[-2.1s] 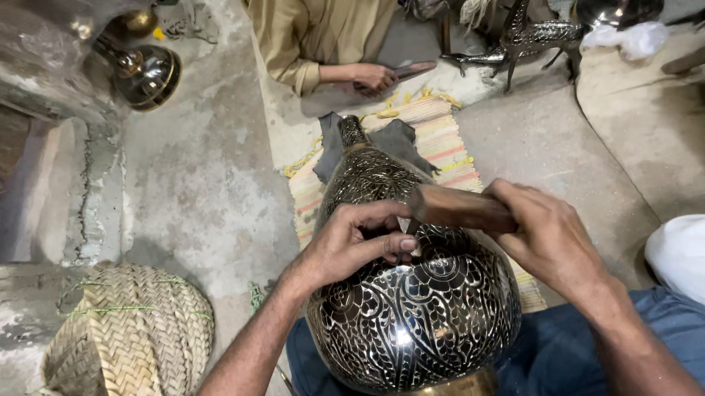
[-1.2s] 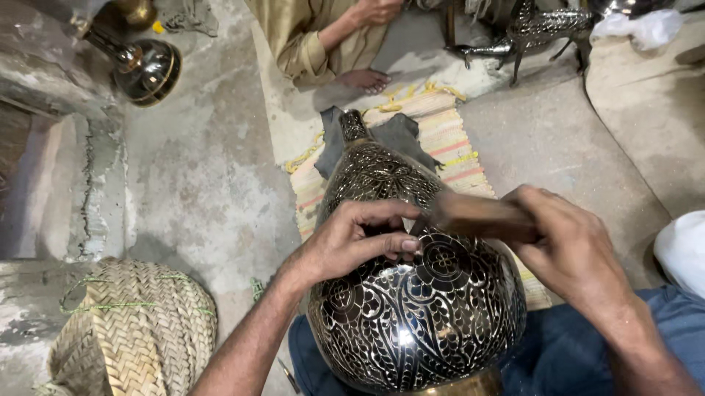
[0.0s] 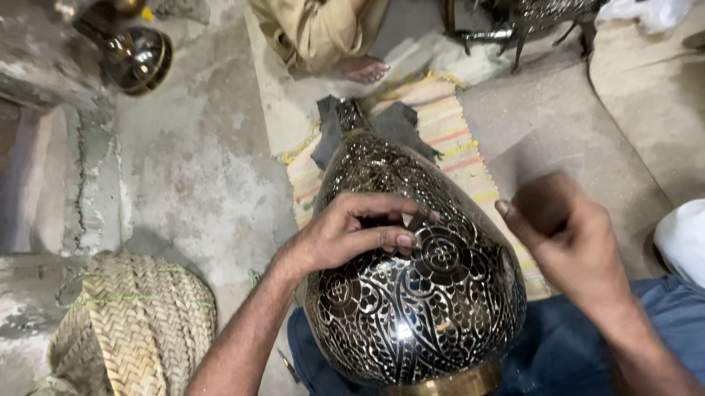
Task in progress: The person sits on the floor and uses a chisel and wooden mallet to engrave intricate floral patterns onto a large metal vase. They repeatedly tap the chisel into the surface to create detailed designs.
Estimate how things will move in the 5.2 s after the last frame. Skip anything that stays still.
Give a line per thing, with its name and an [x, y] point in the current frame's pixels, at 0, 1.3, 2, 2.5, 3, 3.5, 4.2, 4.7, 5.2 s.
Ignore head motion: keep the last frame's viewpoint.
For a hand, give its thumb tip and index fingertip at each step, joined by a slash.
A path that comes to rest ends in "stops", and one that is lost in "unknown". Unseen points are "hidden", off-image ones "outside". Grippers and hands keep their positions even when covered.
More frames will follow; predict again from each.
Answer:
wooden stick mallet: [542, 198] [472, 196] [466, 182] [463, 189] [465, 194] [569, 112] [469, 195] [471, 201] [475, 205]
small metal chisel: [415, 223] [394, 201] [392, 205] [393, 211] [396, 210] [396, 205] [395, 211] stops
left hand: [406, 242]/[420, 210] [391, 225]/[398, 199] [391, 226]/[397, 199] [392, 226]/[399, 198] [392, 224]/[398, 197] [390, 224]/[399, 197] [392, 225]/[401, 197] [392, 229]/[400, 200] [391, 230]/[401, 197]
right hand: [514, 222]/[518, 202] [474, 217]/[476, 188] [473, 186]/[465, 160] [474, 192]/[470, 179] [488, 199]/[485, 161] [509, 166]/[511, 162] [496, 198]/[494, 177] [496, 210]/[491, 180] [487, 215]/[495, 188]

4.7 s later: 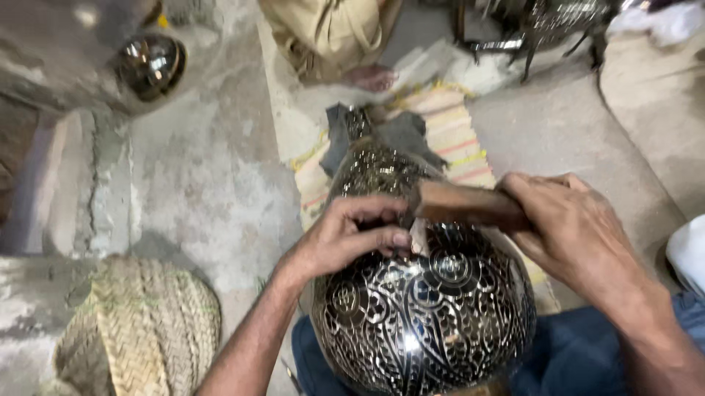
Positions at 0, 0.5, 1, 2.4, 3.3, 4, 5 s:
wooden stick mallet: [483, 206] [486, 210] [504, 201] [516, 196] [494, 214] [495, 212] [486, 209]
right hand: [508, 215]/[504, 185] [498, 220]/[507, 193] [510, 210]/[518, 188] [517, 215]/[519, 186] [507, 219]/[521, 196] [511, 218]/[517, 193] [520, 233]/[511, 194]

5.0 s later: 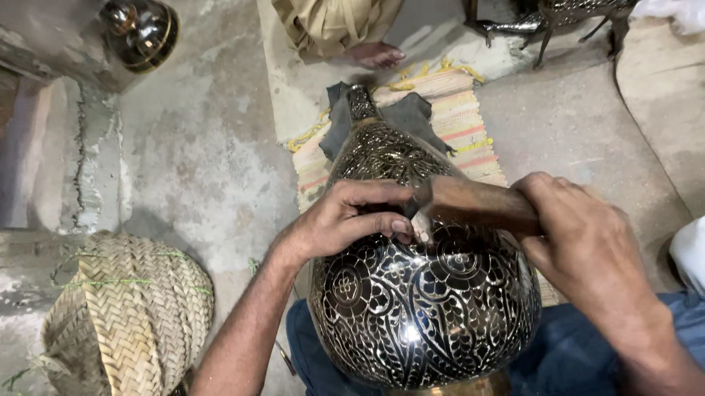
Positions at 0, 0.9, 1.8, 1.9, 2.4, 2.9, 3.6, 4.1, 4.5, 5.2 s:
large engraved black metal vase: [420, 260] [420, 260] [429, 255] [426, 255] [427, 252] [428, 262] [433, 265] [431, 258] [432, 252] [438, 249]
wooden stick mallet: [492, 206] [527, 200] [562, 210] [559, 218] [565, 217] [584, 229] [554, 230] [536, 228] [531, 207] [566, 244]
small metal chisel: [411, 208] [303, 200] [324, 233] [319, 224] [309, 234] [300, 261] [298, 279] [301, 276] [300, 267] [347, 253]
left hand: [401, 228]/[422, 201] [309, 201]/[309, 180] [323, 234]/[340, 230] [319, 230]/[329, 225] [313, 237]/[317, 229] [309, 266]/[315, 261] [305, 285]/[311, 273] [309, 281]/[312, 271] [305, 274]/[304, 263] [368, 267]/[357, 240]
right hand: [526, 230]/[520, 191] [514, 221]/[534, 198] [529, 224]/[522, 225] [518, 236]/[510, 235] [535, 225]/[530, 224] [547, 234]/[548, 227] [536, 236]/[525, 238] [512, 243]/[507, 235] [512, 247]/[503, 235] [530, 253]/[525, 246]

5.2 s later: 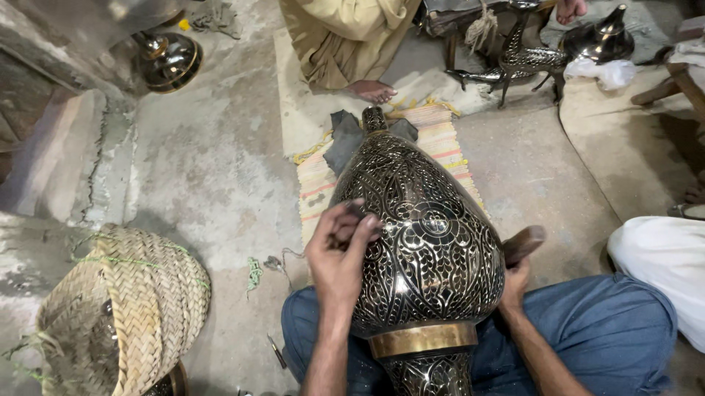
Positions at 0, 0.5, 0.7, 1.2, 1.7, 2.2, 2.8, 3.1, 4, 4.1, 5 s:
wooden stick mallet: [518, 247] [511, 230] [523, 195] [420, 145] [426, 147] [415, 145] [402, 114] [417, 143] [404, 105] [420, 139] [419, 143]
small metal chisel: [352, 211] [379, 198] [376, 196] [365, 204] [361, 208] [364, 209] [366, 202] stops
left hand: [368, 222]/[360, 203] [389, 211]/[376, 189] [390, 206]/[378, 187] [382, 210]/[363, 194] [381, 210]/[366, 201] [382, 210]/[365, 198] stops
right hand: [490, 255]/[487, 251] [492, 244]/[502, 227] [500, 211]/[518, 194] [441, 155]/[428, 124] [432, 149]/[415, 125] [428, 145]/[420, 124] [428, 135]/[428, 105] [429, 147]/[421, 121] [425, 137]/[421, 109] [432, 147]/[423, 119] [429, 152]/[428, 126]

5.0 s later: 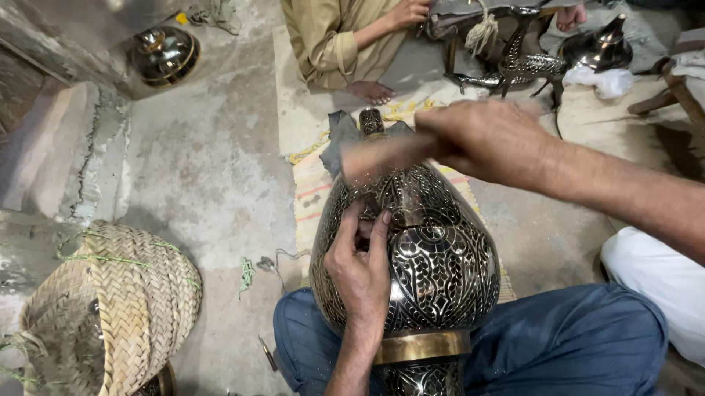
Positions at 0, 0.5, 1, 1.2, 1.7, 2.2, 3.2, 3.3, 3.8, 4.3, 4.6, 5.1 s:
wooden stick mallet: [421, 147] [418, 119] [418, 121] [421, 121] [418, 154] [427, 165] [426, 151] [435, 115] [438, 117] [428, 135] [431, 129] [437, 130]
small metal chisel: [369, 208] [373, 203] [373, 205] [375, 204] [375, 203] [374, 214] [379, 208] stops
left hand: [384, 218]/[364, 199] [385, 217]/[365, 196] [387, 215]/[370, 194] [387, 216]/[370, 195] [389, 216]/[373, 199] [390, 217]/[372, 195] [391, 219]/[377, 198] stops
right hand: [430, 157]/[430, 131] [430, 160]/[428, 132] [434, 168]/[430, 146] [432, 167]/[426, 139] [433, 170]/[426, 139] [434, 169]/[431, 142] [434, 162]/[432, 143] [431, 167]/[428, 149] [432, 156]/[438, 136] [435, 165]/[436, 143] [442, 181]/[436, 166] [442, 180]/[435, 160]

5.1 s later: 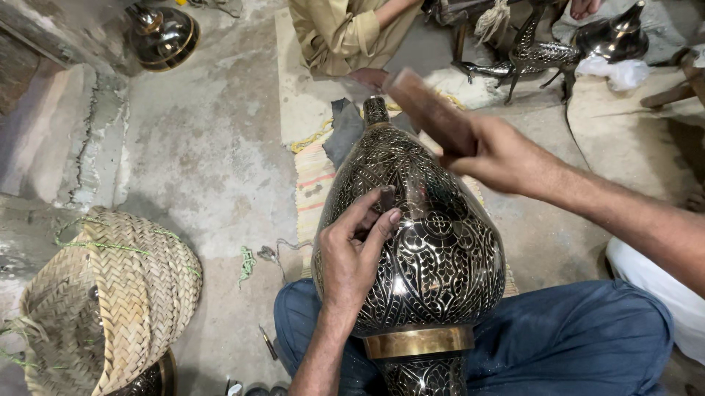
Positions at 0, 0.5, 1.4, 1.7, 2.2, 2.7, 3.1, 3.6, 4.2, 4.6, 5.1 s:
wooden stick mallet: [443, 121] [441, 127] [434, 157] [438, 169] [432, 156] [432, 153] [433, 171] [436, 159] [435, 178] [446, 128] [434, 181]
small metal chisel: [387, 199] [386, 202] [377, 205] [378, 208] [383, 209] [383, 207] [382, 216] [385, 211] [383, 222] [390, 209] [384, 221]
left hand: [393, 217]/[378, 195] [393, 220]/[379, 197] [387, 223]/[379, 204] [391, 225]/[377, 203] [391, 223]/[377, 202] [390, 225]/[378, 204] [391, 225]/[380, 202] [393, 228]/[382, 206] [391, 228]/[386, 212] [392, 226]/[384, 202] [395, 228]/[389, 207]
right hand: [448, 173]/[441, 153] [444, 167]/[444, 146] [447, 173]/[452, 150] [450, 176]/[442, 153] [444, 167]/[434, 137] [441, 170]/[442, 147] [451, 172]/[443, 152] [446, 172]/[441, 149] [444, 177]/[440, 146] [449, 176]/[443, 160] [453, 180]/[443, 158]

